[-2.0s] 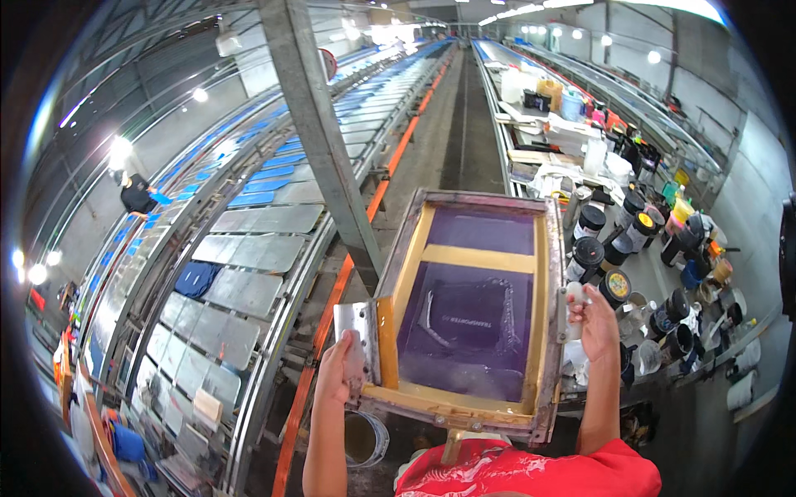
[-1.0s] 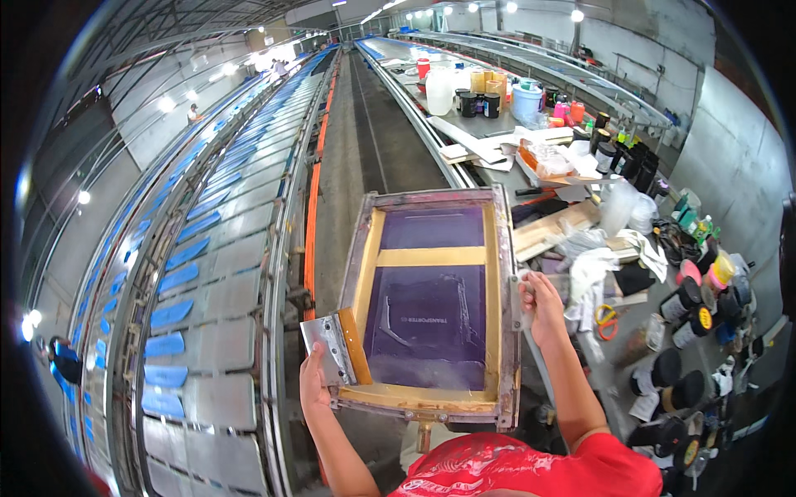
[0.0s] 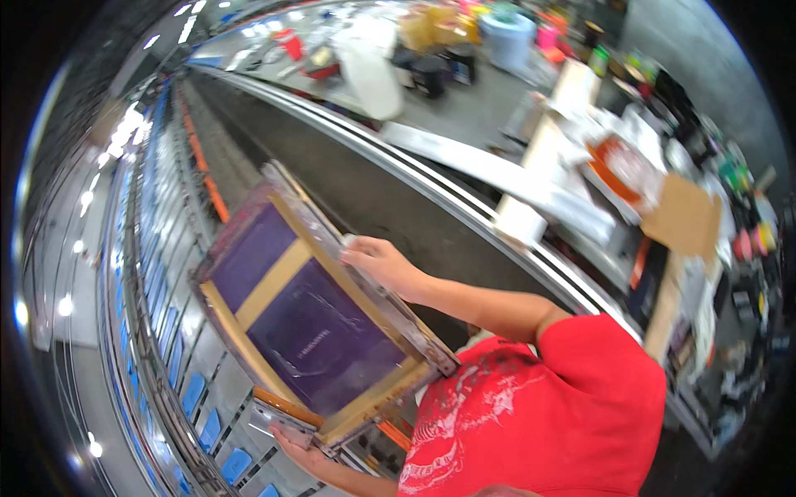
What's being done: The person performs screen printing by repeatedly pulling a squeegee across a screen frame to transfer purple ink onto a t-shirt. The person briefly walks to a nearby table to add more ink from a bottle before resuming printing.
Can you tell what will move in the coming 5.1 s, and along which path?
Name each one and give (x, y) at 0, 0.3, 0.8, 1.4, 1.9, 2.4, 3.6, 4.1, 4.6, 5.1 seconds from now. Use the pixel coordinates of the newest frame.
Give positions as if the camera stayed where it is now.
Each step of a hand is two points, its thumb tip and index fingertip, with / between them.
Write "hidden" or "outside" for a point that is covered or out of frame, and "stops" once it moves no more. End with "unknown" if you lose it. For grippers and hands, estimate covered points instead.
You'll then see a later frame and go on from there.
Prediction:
screen printing frame with purple mesh: (311, 311) (259, 260) (234, 176) (213, 140) (205, 117) (197, 107) (189, 99) (190, 91) (203, 74) (231, 60)
metal squeegee with orange blade: (286, 417) (248, 360) (205, 249) (192, 198) (184, 162) (177, 144) (175, 126) (176, 115) (188, 93) (220, 68)
left hand: (270, 431)/(276, 418) (232, 369)/(240, 367) (191, 249)/(200, 255) (180, 197)/(187, 205) (174, 161)/(179, 168) (171, 143)/(173, 150) (170, 124)/(172, 130) (171, 114)/(174, 119) (185, 91)/(187, 95) (218, 67)/(220, 70)
right hand: (343, 253)/(342, 262) (283, 197)/(283, 205) (265, 137)/(264, 141) (229, 107)/(229, 110) (222, 93)/(222, 95) (211, 87)/(211, 90) (197, 83)/(197, 85) (196, 78)/(196, 79) (211, 64)/(211, 65) (242, 54)/(245, 53)

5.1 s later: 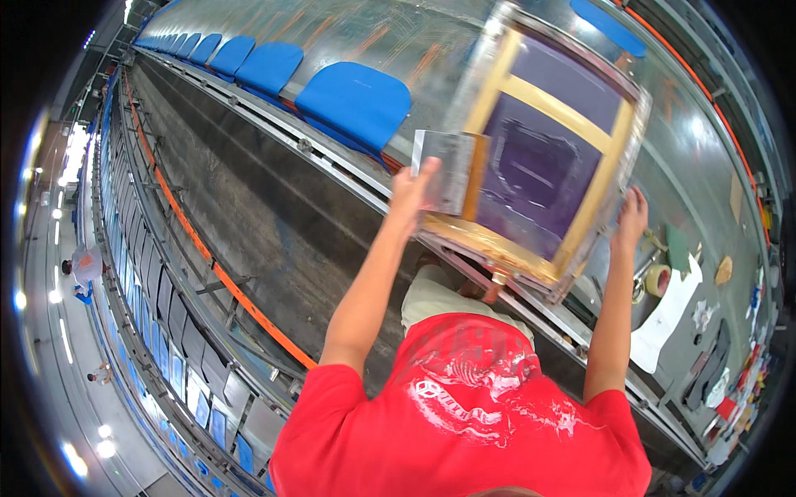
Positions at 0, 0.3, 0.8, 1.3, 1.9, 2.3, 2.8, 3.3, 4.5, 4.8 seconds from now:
screen printing frame with purple mesh: (541, 155) (550, 171) (545, 165) (532, 173) (526, 163) (527, 163) (525, 162) (530, 160) (530, 164) (529, 167)
metal squeegee with orange blade: (449, 173) (483, 174) (470, 174) (478, 159) (521, 228) (465, 185) (535, 218) (470, 163) (537, 149) (507, 202)
left hand: (435, 161)/(434, 174) (476, 159)/(476, 173) (462, 159)/(464, 167) (465, 171)/(459, 165) (504, 233)/(525, 228) (443, 185)/(452, 177) (534, 229)/(530, 225) (464, 179)/(459, 173) (528, 146)/(538, 141) (497, 196)/(510, 198)
right hand: (629, 191)/(631, 186) (629, 219)/(630, 216) (616, 220)/(617, 219) (605, 209)/(604, 210) (593, 195)/(593, 194) (592, 195)/(592, 195) (593, 192)/(593, 192) (595, 191)/(595, 189) (600, 200)/(599, 198) (599, 201)/(597, 200)

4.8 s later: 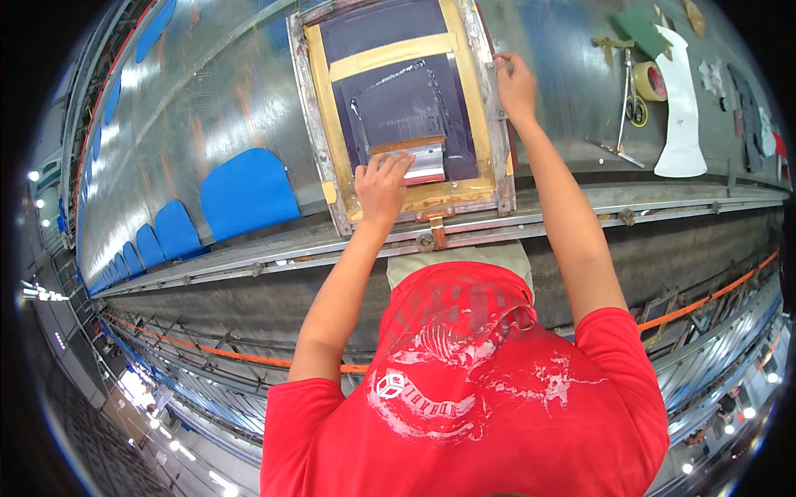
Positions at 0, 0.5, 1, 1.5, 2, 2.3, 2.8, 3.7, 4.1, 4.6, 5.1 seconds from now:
screen printing frame with purple mesh: (400, 102) (398, 99) (398, 96) (400, 94) (330, 109) (254, 145) (240, 158) (245, 161) (245, 158) (250, 155) (194, 186)
metal squeegee with orange blade: (410, 162) (413, 144) (398, 95) (426, 154) (334, 203) (235, 216) (251, 207) (228, 159) (242, 190) (253, 204) (206, 229)
left hand: (398, 166)/(409, 156) (396, 154)/(412, 142) (384, 102)/(395, 92) (422, 177)/(427, 156) (326, 226)/(322, 201) (245, 229)/(243, 228) (256, 225)/(254, 221) (220, 167)/(222, 154) (233, 198)/(236, 187) (248, 215)/(251, 205) (209, 242)/(204, 227)
right hand: (499, 60)/(497, 58) (498, 61)/(496, 59) (497, 61)/(496, 59) (496, 52)/(494, 51) (422, 50)/(423, 46) (314, 96)/(318, 93) (288, 112)/(293, 107) (290, 112)/(297, 109) (295, 111)/(300, 107) (298, 108)/(304, 105) (213, 147)/(218, 142)

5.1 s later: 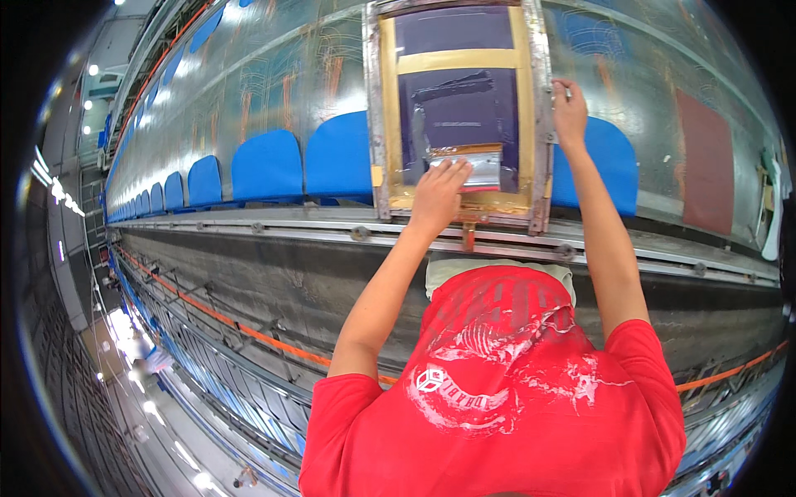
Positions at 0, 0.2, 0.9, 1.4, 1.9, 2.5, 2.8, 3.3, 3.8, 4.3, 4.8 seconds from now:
screen printing frame with purple mesh: (458, 104) (407, 108) (400, 117) (400, 112) (401, 114) (304, 126) (303, 131) (303, 133) (305, 129) (305, 128) (231, 149)
metal squeegee with orange blade: (466, 168) (410, 169) (394, 116) (397, 137) (395, 168) (302, 176) (295, 207) (296, 130) (298, 132) (288, 179) (227, 190)
left hand: (454, 189)/(469, 165) (402, 193)/(412, 169) (377, 125)/(387, 112) (378, 143)/(390, 132) (385, 179)/(395, 167) (299, 195)/(303, 176) (289, 219)/(295, 205) (283, 136)/(291, 126) (285, 138)/(293, 130) (283, 191)/(287, 176) (226, 202)/(226, 188)
right hand: (557, 82)/(555, 80) (499, 84)/(499, 84) (486, 94)/(488, 90) (488, 92)/(490, 91) (489, 88)/(492, 88) (367, 91)/(372, 90) (359, 98)/(365, 97) (359, 99)/(365, 98) (362, 98)/(367, 96) (353, 86)/(359, 84) (258, 123)/(263, 120)

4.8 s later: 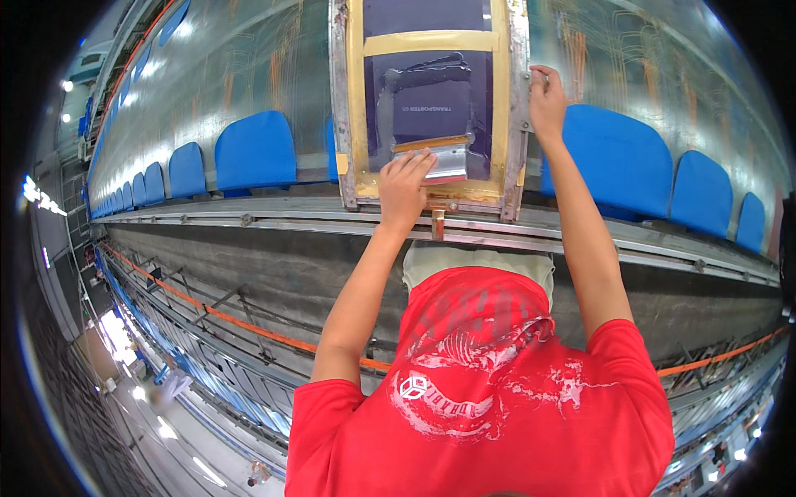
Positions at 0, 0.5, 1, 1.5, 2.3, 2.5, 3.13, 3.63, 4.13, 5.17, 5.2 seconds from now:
screen printing frame with purple mesh: (429, 89) (428, 96) (428, 97) (430, 95) (299, 103) (293, 102) (308, 102) (306, 102) (313, 104) (221, 124) (221, 125)
metal squeegee with orange blade: (432, 160) (424, 166) (427, 135) (432, 104) (303, 162) (298, 162) (294, 113) (294, 145) (300, 148) (220, 189) (220, 193)
left hand: (418, 181)/(433, 155) (408, 183)/(426, 165) (410, 142)/(424, 133) (410, 110)/(426, 100) (299, 177)/(303, 159) (291, 177)/(296, 157) (279, 120)/(289, 111) (284, 146)/(292, 139) (290, 154)/(299, 144) (217, 204)/(218, 191) (218, 208)/(220, 196)
right hand: (534, 75)/(532, 72) (531, 80)/(530, 77) (531, 83)/(531, 80) (531, 80)/(531, 77) (378, 65)/(381, 61) (370, 67)/(374, 64) (382, 71)/(387, 68) (382, 71)/(387, 68) (390, 69)/(391, 67) (256, 96)/(262, 91) (256, 95)/(263, 89)

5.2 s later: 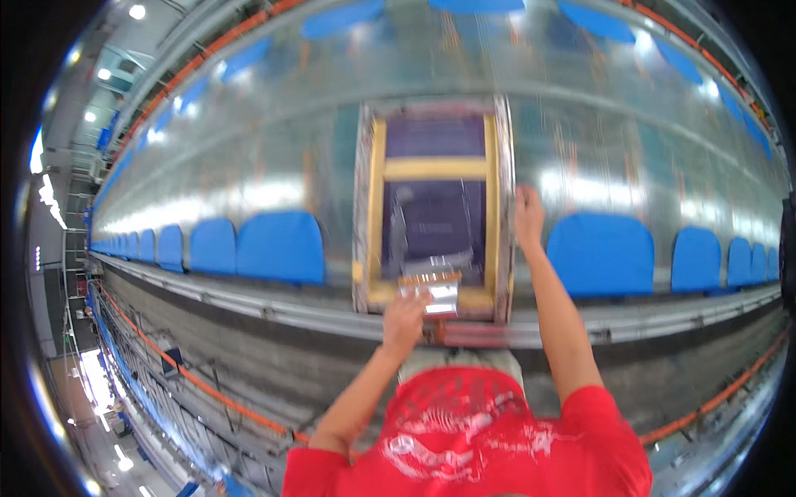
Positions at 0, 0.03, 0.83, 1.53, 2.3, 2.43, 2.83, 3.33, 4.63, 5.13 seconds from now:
screen printing frame with purple mesh: (433, 207) (434, 208) (434, 212) (435, 210) (308, 213) (309, 212) (311, 212) (315, 212) (235, 217) (245, 218)
metal squeegee with orange blade: (429, 293) (429, 298) (434, 264) (435, 269) (299, 274) (300, 290) (300, 226) (300, 248) (227, 264) (225, 244)
left hand: (419, 312)/(429, 295) (421, 318)/(431, 301) (422, 268)/(435, 261) (428, 275)/(436, 264) (296, 287)/(299, 274) (295, 300)/(300, 288) (286, 230)/(295, 221) (290, 250)/(298, 244) (224, 274)/(226, 262) (220, 248)/(225, 242)
right hand: (518, 193)/(518, 189) (521, 193)/(522, 188) (520, 196)/(519, 194) (522, 185)/(520, 184) (375, 189)/(377, 187) (376, 188)/(378, 186) (378, 189)/(380, 188) (380, 190)/(383, 189) (270, 194)/(275, 193) (280, 197)/(286, 195)

